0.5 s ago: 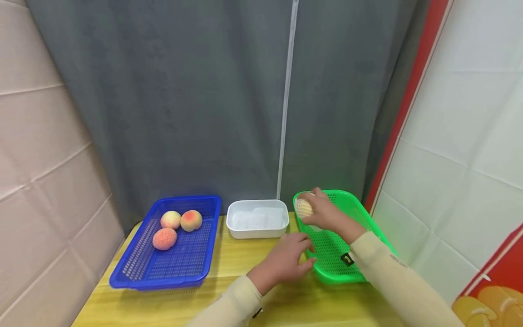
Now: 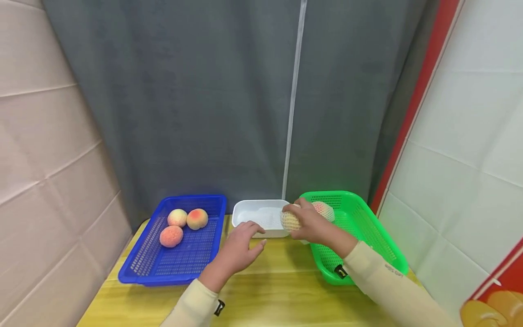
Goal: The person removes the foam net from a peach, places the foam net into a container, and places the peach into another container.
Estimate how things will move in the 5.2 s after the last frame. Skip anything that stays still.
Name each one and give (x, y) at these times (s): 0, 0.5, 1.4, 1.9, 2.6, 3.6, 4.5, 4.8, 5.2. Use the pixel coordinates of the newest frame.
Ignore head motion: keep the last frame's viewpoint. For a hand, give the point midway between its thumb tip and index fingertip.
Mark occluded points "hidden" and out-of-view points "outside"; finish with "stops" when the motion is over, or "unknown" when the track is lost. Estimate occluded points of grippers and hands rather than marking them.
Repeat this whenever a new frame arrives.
yellow peach with red blush: (292, 220) (272, 238) (260, 261) (257, 270) (261, 267) (261, 267) (263, 266) stops
white foam net: (292, 220) (272, 238) (260, 261) (257, 270) (262, 268) (262, 268) (264, 266) stops
left hand: (265, 240) (246, 237) (247, 240) (249, 241) (251, 243) (256, 250) stops
right hand: (287, 225) (269, 244) (258, 270) (255, 278) (254, 265) (269, 257) (263, 269) stops

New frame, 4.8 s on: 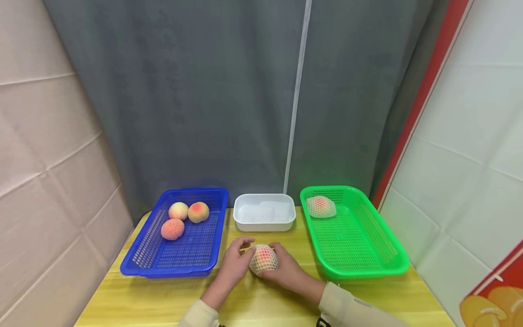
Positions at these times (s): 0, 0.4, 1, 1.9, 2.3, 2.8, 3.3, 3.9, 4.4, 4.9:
yellow peach with red blush: (263, 260) (264, 258) (270, 238) (270, 234) (268, 236) (265, 236) (261, 237) (256, 238) (254, 238) (252, 238)
white foam net: (264, 260) (265, 258) (271, 238) (270, 234) (270, 236) (268, 237) (267, 238) (267, 237) (271, 238) (273, 239)
left hand: (255, 246) (254, 246) (249, 235) (251, 235) (254, 240) stops
right hand: (262, 263) (264, 260) (270, 241) (270, 235) (268, 238) (265, 239) (264, 238) (266, 239) (273, 242) (273, 242)

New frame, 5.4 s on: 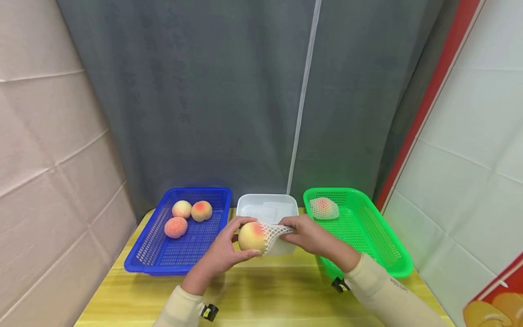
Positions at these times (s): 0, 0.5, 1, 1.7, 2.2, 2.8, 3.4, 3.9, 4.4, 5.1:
white foam net: (278, 238) (278, 218) (281, 202) (271, 188) (260, 184) (257, 197) (254, 211) (252, 211) (262, 212) (262, 212)
right hand: (279, 239) (287, 218) (287, 203) (276, 190) (268, 189) (262, 199) (255, 215) (259, 220) (258, 216) (267, 214)

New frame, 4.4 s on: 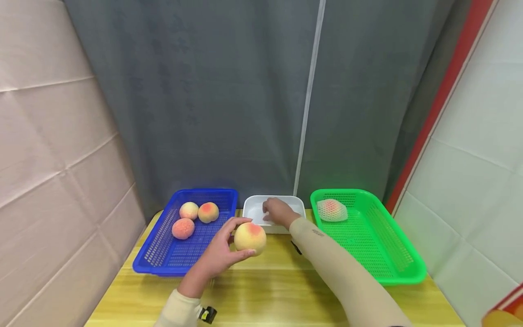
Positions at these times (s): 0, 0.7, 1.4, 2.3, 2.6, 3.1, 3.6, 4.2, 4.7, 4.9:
yellow peach with red blush: (250, 239) (253, 239) (257, 243) (253, 246) (245, 242) (229, 230) (216, 221) (206, 211) (202, 205) (203, 205)
left hand: (253, 238) (255, 238) (260, 241) (256, 246) (247, 243) (231, 230) (218, 221) (206, 210) (202, 203) (202, 203)
right hand: (264, 218) (273, 216) (288, 241) (286, 256) (287, 259) (286, 262) (288, 265) (288, 267) stops

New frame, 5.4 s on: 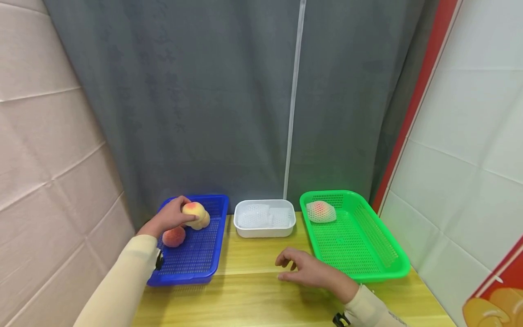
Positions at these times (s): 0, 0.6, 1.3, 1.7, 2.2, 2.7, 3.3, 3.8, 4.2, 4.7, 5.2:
yellow peach with red blush: (194, 214) (196, 223) (196, 232) stops
left hand: (193, 214) (196, 225) (195, 232) (196, 235) (196, 235) (196, 229) (212, 217) (242, 238) (262, 259) (274, 261) (298, 256)
right hand: (277, 274) (278, 274) (277, 277) (277, 277) (276, 280) (276, 280) (277, 277) (278, 274) (277, 271) (283, 264) (307, 247)

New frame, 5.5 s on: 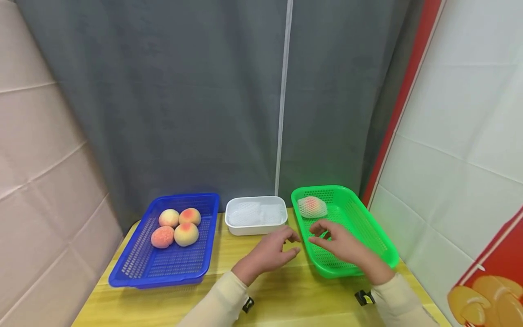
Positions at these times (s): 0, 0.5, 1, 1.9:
left hand: (299, 248) (320, 248) (333, 255) (334, 257)
right hand: (310, 237) (319, 230) (316, 217) (308, 198)

